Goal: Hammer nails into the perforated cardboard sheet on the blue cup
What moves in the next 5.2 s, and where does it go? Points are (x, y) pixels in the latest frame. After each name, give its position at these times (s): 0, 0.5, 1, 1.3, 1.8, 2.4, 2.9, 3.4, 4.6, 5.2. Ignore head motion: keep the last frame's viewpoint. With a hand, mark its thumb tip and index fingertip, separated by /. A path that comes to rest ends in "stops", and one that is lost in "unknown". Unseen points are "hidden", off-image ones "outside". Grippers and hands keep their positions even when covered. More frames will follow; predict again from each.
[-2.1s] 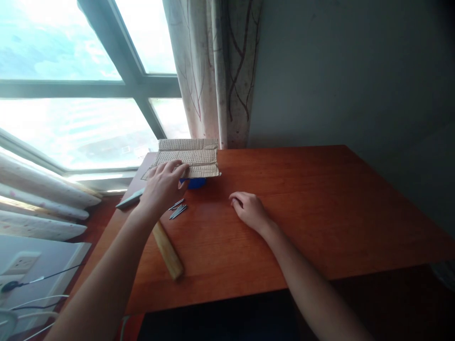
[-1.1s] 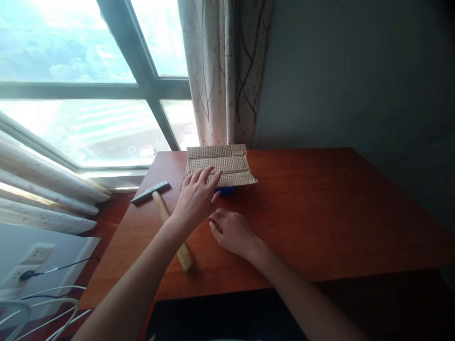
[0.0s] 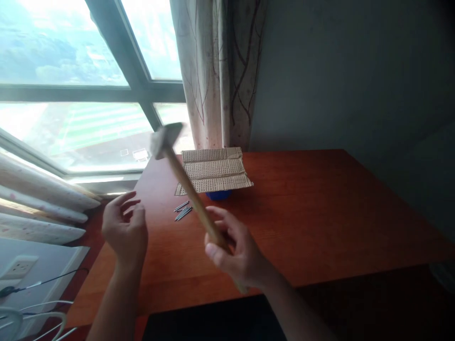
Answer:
perforated cardboard sheet: (213, 170) (213, 170) (213, 170) (213, 170) (213, 170) (216, 172) (241, 190) (236, 183) (235, 187) (235, 187)
blue cup: (218, 195) (218, 195) (218, 195) (218, 195) (218, 195) (222, 196) (243, 220) stops
wooden-handled hammer: (193, 199) (302, 197) (296, 198) (295, 199) (286, 183) (286, 183) (286, 183) (286, 183) (286, 183) (292, 194)
left hand: (141, 205)/(133, 191) (171, 188)/(170, 180) (173, 190)/(172, 184) (174, 191)/(173, 185) (174, 184)/(180, 182) (189, 179)/(200, 177) (215, 200)/(220, 191) (209, 190)/(212, 183) (183, 200)/(181, 194) (181, 211)/(181, 210)
right hand: (204, 247)/(198, 216) (297, 192)/(300, 201) (292, 195)/(293, 201) (291, 196)/(291, 199) (293, 193)/(296, 189) (251, 169)/(239, 170) (282, 193)/(274, 190) (272, 190)/(271, 190) (283, 194)/(280, 192) (292, 199)/(292, 189)

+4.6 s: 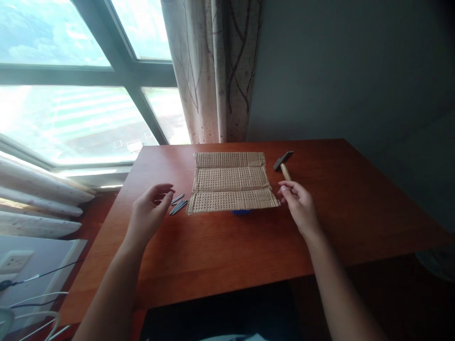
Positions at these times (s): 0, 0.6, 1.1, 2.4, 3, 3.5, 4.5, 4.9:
wooden-handled hammer: (287, 175) (292, 186) (291, 186) (290, 185) (288, 187) (284, 188) (297, 191) (295, 190)
left hand: (176, 194)/(174, 188) (175, 206)/(175, 204) (174, 206)/(175, 206) (173, 203)/(173, 205) (163, 198)/(165, 196) (187, 210)/(189, 209) (181, 210)/(184, 199) (179, 206)/(182, 202)
right hand: (282, 186)/(279, 184) (291, 191)/(291, 182) (290, 192)/(290, 182) (290, 193)/(289, 184) (288, 193)/(287, 184) (286, 194)/(286, 184) (291, 187)/(294, 180) (289, 186)/(292, 179)

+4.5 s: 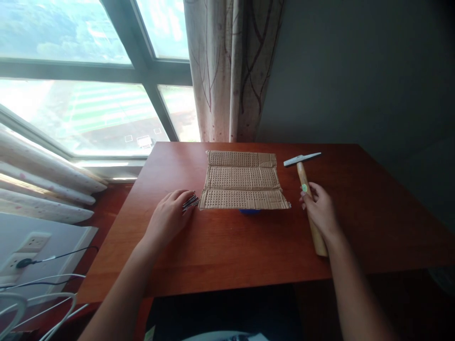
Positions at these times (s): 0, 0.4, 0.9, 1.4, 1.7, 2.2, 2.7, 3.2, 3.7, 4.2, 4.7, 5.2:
steel nail: hidden hidden hidden hidden hidden hidden hidden (179, 188) (263, 191) stops
left hand: (191, 205)/(194, 194) (190, 201)/(192, 198) (194, 200)/(196, 193) (195, 199)/(197, 196) (192, 199)/(193, 193) (184, 205)/(185, 205) (186, 204)/(185, 207) (184, 195)/(180, 194) (260, 197)/(263, 197) (261, 197)/(266, 197) stops
right hand: (301, 190)/(304, 183) (299, 189)/(302, 182) (298, 188)/(301, 180) (298, 188)/(300, 180) (299, 186)/(303, 178) (300, 187)/(304, 179) (300, 190)/(303, 180) (299, 191)/(300, 181) (298, 191)/(298, 182) (298, 192)/(296, 182) (297, 192)/(297, 182) (298, 191)/(294, 189)

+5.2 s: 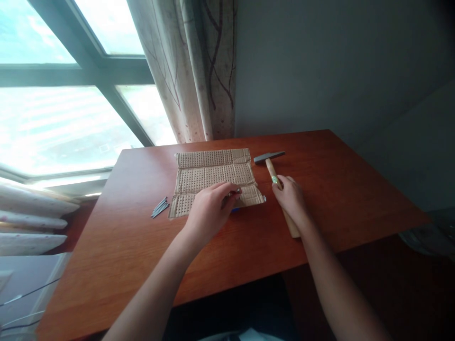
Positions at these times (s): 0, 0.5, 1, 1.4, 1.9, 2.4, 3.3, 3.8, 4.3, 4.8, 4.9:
wooden-handled hammer: (278, 186) (275, 179) (275, 178) (275, 178) (275, 178) (275, 178) (277, 185) (279, 192) (283, 203) (282, 212) (280, 214)
right hand: (275, 183)/(273, 182) (277, 183)/(273, 183) (252, 188)/(251, 190) (249, 183)/(248, 182) (251, 186)/(248, 185) (250, 187)/(247, 186) (272, 183)/(275, 179) (271, 182)/(276, 179) (287, 208)/(277, 195) (289, 215)/(279, 205) (287, 216)/(279, 209)

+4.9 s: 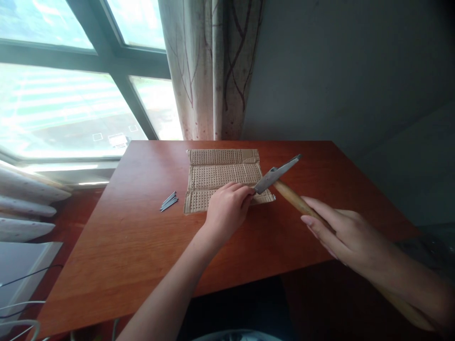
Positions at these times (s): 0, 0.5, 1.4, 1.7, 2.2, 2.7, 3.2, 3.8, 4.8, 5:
wooden-handled hammer: (310, 212) (312, 213) (308, 212) (301, 213) (299, 213) (322, 196) (349, 159) (338, 163) (346, 165) (344, 167)
left hand: (251, 195)/(253, 197) (246, 199)/(247, 196) (247, 200)/(247, 196) (247, 200)/(247, 195) (247, 200)/(248, 195) (246, 200)/(247, 196) (247, 200)/(247, 195) (247, 200)/(247, 195) (177, 183)/(179, 178) (170, 193)/(170, 192)
right hand: (304, 217)/(294, 211) (305, 215)/(296, 210) (305, 217)/(295, 205) (301, 220)/(290, 207) (296, 220)/(285, 208) (314, 203)/(309, 189) (329, 156)/(320, 171) (312, 163)/(307, 176) (333, 161)/(322, 182) (327, 163)/(319, 184)

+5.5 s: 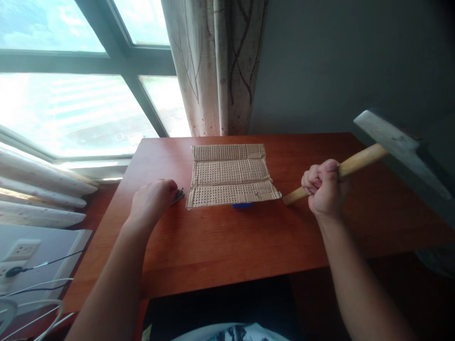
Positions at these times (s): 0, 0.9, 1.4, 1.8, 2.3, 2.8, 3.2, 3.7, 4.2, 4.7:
wooden-handled hammer: (355, 163) (352, 164) (350, 160) (353, 161) (350, 160) (316, 173) (306, 185) (303, 189) (296, 192) (302, 190)
steel nail: (176, 192) (174, 182) (251, 186) (253, 186) (255, 186) (255, 187) (255, 187) (255, 188) stops
left hand: (173, 190)/(176, 195) (174, 185)/(173, 185) (247, 190)/(250, 190) (250, 188)/(254, 189) (251, 190)/(254, 191) (251, 191)/(254, 192) (251, 191)/(254, 192) (250, 192)/(253, 193) (250, 192)/(252, 194) (247, 197)/(249, 192)
right hand: (329, 161)/(325, 184) (327, 163)/(323, 181) (324, 161)/(322, 181) (327, 161)/(324, 181) (325, 162)/(323, 182) (305, 174)/(310, 186) (301, 194)/(324, 209) (296, 198)/(317, 214) (291, 200)/(311, 216) (299, 201)/(318, 217)

